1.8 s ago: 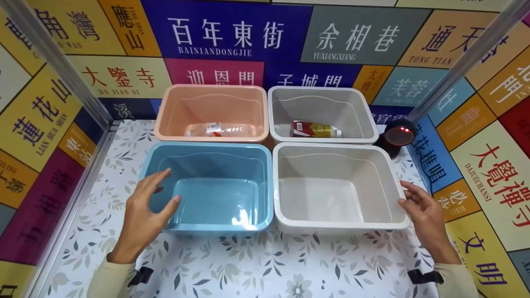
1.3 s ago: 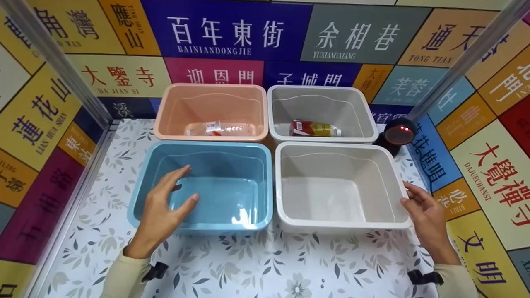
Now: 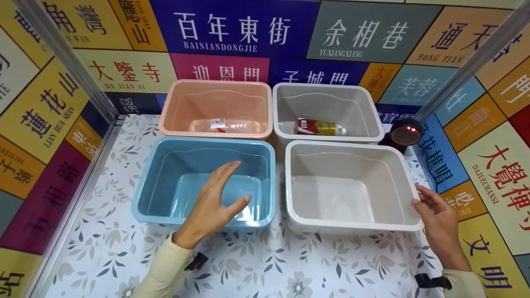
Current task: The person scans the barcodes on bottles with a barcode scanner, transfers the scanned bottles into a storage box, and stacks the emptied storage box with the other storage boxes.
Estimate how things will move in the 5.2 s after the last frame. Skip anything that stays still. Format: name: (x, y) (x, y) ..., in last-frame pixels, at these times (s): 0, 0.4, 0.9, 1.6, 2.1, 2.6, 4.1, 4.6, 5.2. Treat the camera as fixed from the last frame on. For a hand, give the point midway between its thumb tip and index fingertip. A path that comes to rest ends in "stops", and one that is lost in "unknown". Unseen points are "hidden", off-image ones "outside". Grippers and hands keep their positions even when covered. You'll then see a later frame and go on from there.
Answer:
left hand: (252, 175) (258, 177) (265, 177) (285, 179) (299, 184) (313, 189) (317, 198) (312, 198) (311, 196)
right hand: (419, 189) (422, 189) (424, 190) (425, 191) (425, 191) (424, 191) (426, 191) (425, 192) (427, 198)

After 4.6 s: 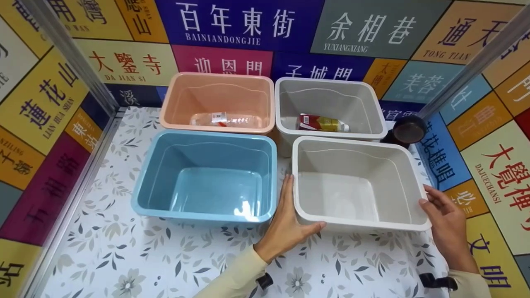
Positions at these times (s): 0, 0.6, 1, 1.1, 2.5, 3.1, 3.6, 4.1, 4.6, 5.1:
empty white plastic storage box: (359, 184) (359, 183) (360, 183) (360, 182) (365, 184) (372, 184) (380, 182) (387, 177) (392, 170) (394, 165)
left hand: (313, 194) (312, 193) (312, 192) (312, 192) (317, 192) (324, 190) (330, 186) (334, 179) (337, 170) (337, 162)
right hand: (427, 190) (429, 196) (423, 204) (423, 204) (429, 207) (439, 208) (448, 205) (459, 201) (468, 196) (472, 190)

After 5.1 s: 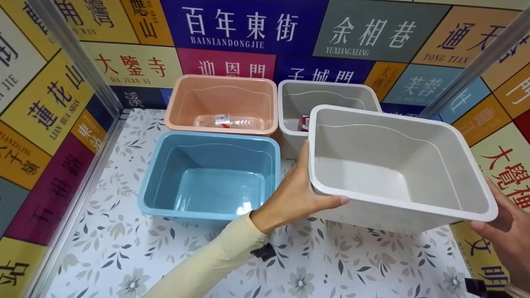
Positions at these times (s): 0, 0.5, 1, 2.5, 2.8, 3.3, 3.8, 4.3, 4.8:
empty white plastic storage box: (396, 166) (391, 161) (389, 157) (353, 140) (344, 140) (325, 137) (307, 135) (292, 133) (271, 133)
left hand: (340, 162) (335, 156) (330, 153) (294, 138) (283, 134) (265, 134) (247, 136) (227, 136) (203, 136)
right hand: (472, 190) (467, 185) (467, 183) (437, 165) (428, 163) (411, 159) (394, 156) (380, 155) (363, 151)

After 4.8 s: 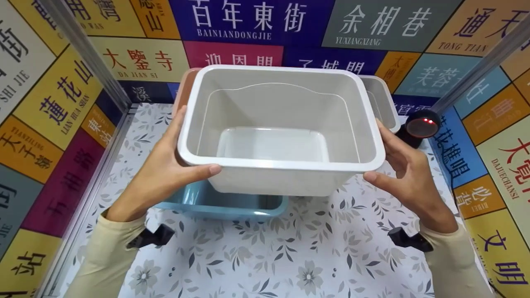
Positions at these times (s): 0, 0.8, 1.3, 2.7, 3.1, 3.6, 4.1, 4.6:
empty white plastic storage box: (280, 126) (256, 127) (241, 131) (213, 137) (215, 144) (216, 151) (216, 155) (218, 158)
left hand: (211, 130) (190, 133) (174, 139) (145, 148) (150, 155) (154, 162) (156, 166) (161, 170)
right hand: (375, 145) (349, 145) (334, 147) (304, 155) (300, 160) (297, 169) (294, 174) (293, 177)

